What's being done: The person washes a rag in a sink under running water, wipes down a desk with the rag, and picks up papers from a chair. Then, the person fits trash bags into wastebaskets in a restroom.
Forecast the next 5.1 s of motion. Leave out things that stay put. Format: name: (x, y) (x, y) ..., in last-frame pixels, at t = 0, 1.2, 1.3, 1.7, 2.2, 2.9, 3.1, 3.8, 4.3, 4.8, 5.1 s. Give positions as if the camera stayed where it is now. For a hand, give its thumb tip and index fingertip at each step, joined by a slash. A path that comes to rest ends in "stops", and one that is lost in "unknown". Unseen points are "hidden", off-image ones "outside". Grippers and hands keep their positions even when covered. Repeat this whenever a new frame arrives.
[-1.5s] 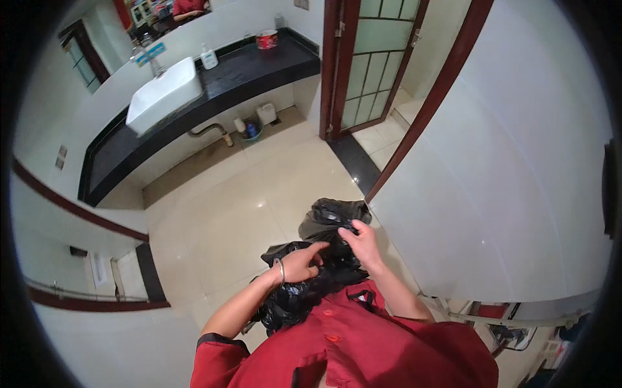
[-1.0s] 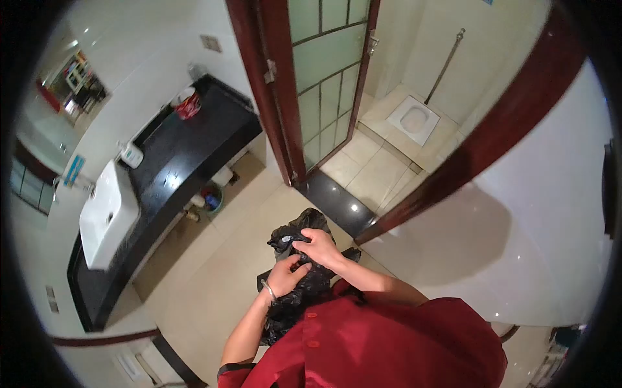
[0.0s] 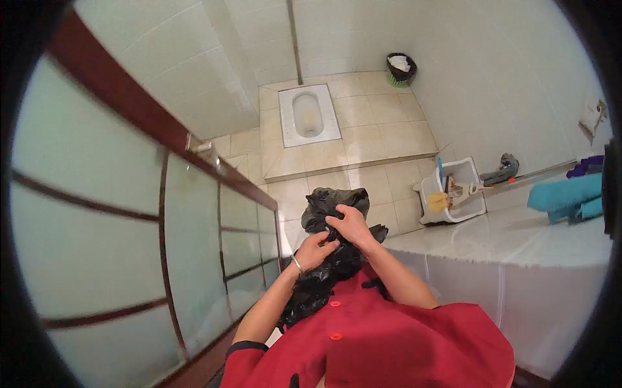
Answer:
green plastic wastebasket: (399, 75) (399, 75) (399, 75) (399, 75) (399, 75) (400, 71) (400, 74) (401, 84) (399, 92) (401, 102) (401, 102)
black bin liner full of white tissues: (400, 65) (400, 65) (400, 65) (400, 65) (400, 65) (399, 65) (399, 68) (400, 74) (399, 79) stops
partly filled black trash bag: (332, 206) (428, 86) (429, 86) (424, 87) (409, 84) (406, 77) (405, 77) (404, 80) (413, 84) stops
bunch of empty black trash bags: (313, 289) (396, 87) (402, 83) (392, 79) (396, 83) (396, 77) (395, 75) (394, 81) stops
left hand: (338, 244)/(331, 246) (409, 81)/(409, 82) (412, 76)/(411, 78) (406, 79)/(408, 79) (406, 85)/(409, 88) (407, 78)/(408, 81) (406, 77)/(407, 80) (402, 81)/(401, 84) (393, 81)/(393, 82) stops
right hand: (329, 219)/(336, 215) (446, 100)/(446, 105) (445, 101)/(445, 105) (441, 100)/(442, 104) (407, 82)/(407, 83) (406, 69)/(407, 70) (405, 70)/(407, 71) (403, 72)/(404, 72) (412, 72)/(412, 76) (414, 80)/(415, 81) (405, 80)/(406, 80)

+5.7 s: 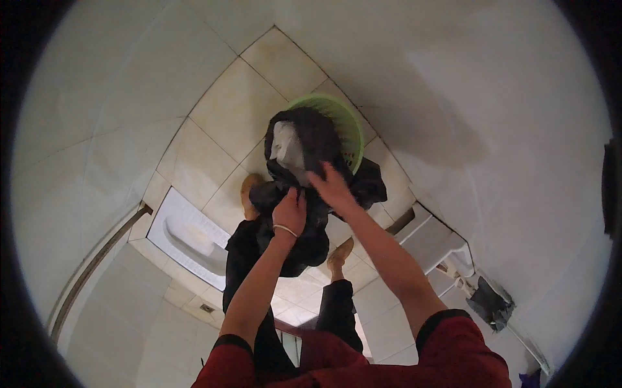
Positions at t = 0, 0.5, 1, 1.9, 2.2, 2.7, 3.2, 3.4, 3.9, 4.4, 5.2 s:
green plastic wastebasket: (332, 131) (319, 132) (310, 142) (287, 153) stops
black bin liner full of white tissues: (301, 145) (313, 135) (362, 140) (415, 263) (396, 287) (370, 249) (364, 282) (363, 279) (346, 251) hidden hidden
partly filled black trash bag: (365, 184) (335, 207) (340, 211) (346, 226) (346, 234) (335, 247) (360, 248) (364, 244) (375, 246) (382, 251) (387, 262)
bunch of empty black trash bags: (301, 238) (296, 268) (312, 296) (326, 310) (312, 321) (312, 319) (323, 330) (326, 328) (333, 321) (338, 324) (369, 330)
left hand: (299, 195)/(293, 191) (307, 221)/(291, 209) (317, 252)/(312, 247) (333, 276)/(329, 271) (326, 285)/(327, 268) (325, 295)/(327, 274) (342, 304)/(344, 280) (343, 297)/(345, 275) (342, 293)/(342, 269) (342, 299)/(342, 274) (373, 305)/(383, 279)
right hand: (307, 176)/(318, 161) (334, 161)/(336, 143) (393, 171)/(395, 155) (436, 283)/(427, 269) (415, 297)/(402, 287) (389, 263)/(376, 254) (372, 289)/(365, 279) (378, 280)/(370, 273) (340, 266)/(333, 257) (334, 249)/(337, 238) (376, 289)/(378, 282)

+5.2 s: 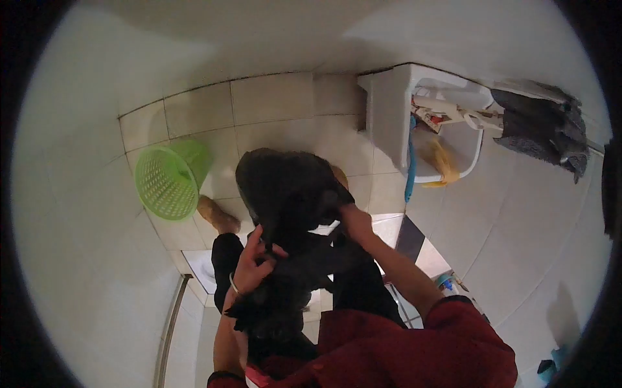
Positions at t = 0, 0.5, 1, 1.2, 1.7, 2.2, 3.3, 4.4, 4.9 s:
partly filled black trash bag: (287, 189) (368, 156) (315, 141) stops
bunch of empty black trash bags: (280, 296) (329, 196) (295, 226) (290, 255) (240, 279) (214, 288) (253, 307) (256, 320) (228, 295)
single empty black trash bag: hidden hidden hidden hidden (249, 222) (249, 183) (229, 222) (227, 227) (234, 217)
left hand: (270, 261)/(261, 222) (335, 156)/(340, 120) (266, 193)/(269, 188) (255, 209)/(265, 202) (211, 260)/(206, 239) (199, 295)/(197, 290) (268, 276)/(263, 270) (244, 272)/(250, 278) (212, 274)/(208, 270)
right hand: (344, 217)/(341, 207) (363, 208)/(364, 200) (345, 199)/(348, 185) (301, 225)/(303, 206) (276, 190)/(280, 185) (366, 113)/(360, 120) (253, 260)/(260, 250) (261, 209)/(255, 202) (284, 130)/(279, 123)

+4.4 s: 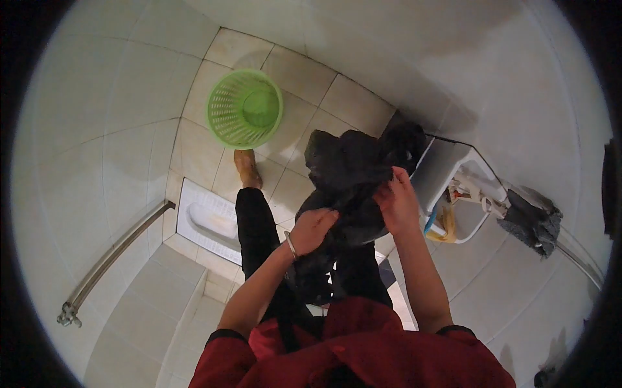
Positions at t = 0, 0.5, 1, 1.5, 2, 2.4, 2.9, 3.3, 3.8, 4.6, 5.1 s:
bunch of empty black trash bags: (313, 264) (273, 236) (231, 181) (163, 214) (200, 190) (195, 169) (203, 156) (202, 157) (193, 174) (196, 141) (205, 155)
single empty black trash bag: (347, 175) (362, 170) (298, 129) (242, 127) (253, 124) (237, 140) (241, 109) (235, 108) (229, 111) (246, 107) (248, 113)
left hand: (336, 216)/(328, 225) (274, 208)/(263, 204) (259, 185)/(253, 177) (191, 204)/(190, 197) (214, 176)/(218, 170) (211, 161)/(212, 153) (209, 142)/(210, 136) (207, 124)/(208, 128) (207, 173)/(204, 162) (226, 151)/(229, 141) (231, 164)/(233, 163)
right hand: (390, 176)/(384, 170) (442, 144)/(437, 139) (322, 173)/(315, 161) (340, 134)/(337, 124) (257, 142)/(259, 123) (247, 119)/(248, 115) (276, 63)/(274, 60) (252, 56)/(258, 59) (253, 71)/(249, 63) (289, 127)/(284, 123) (286, 128)/(279, 124)

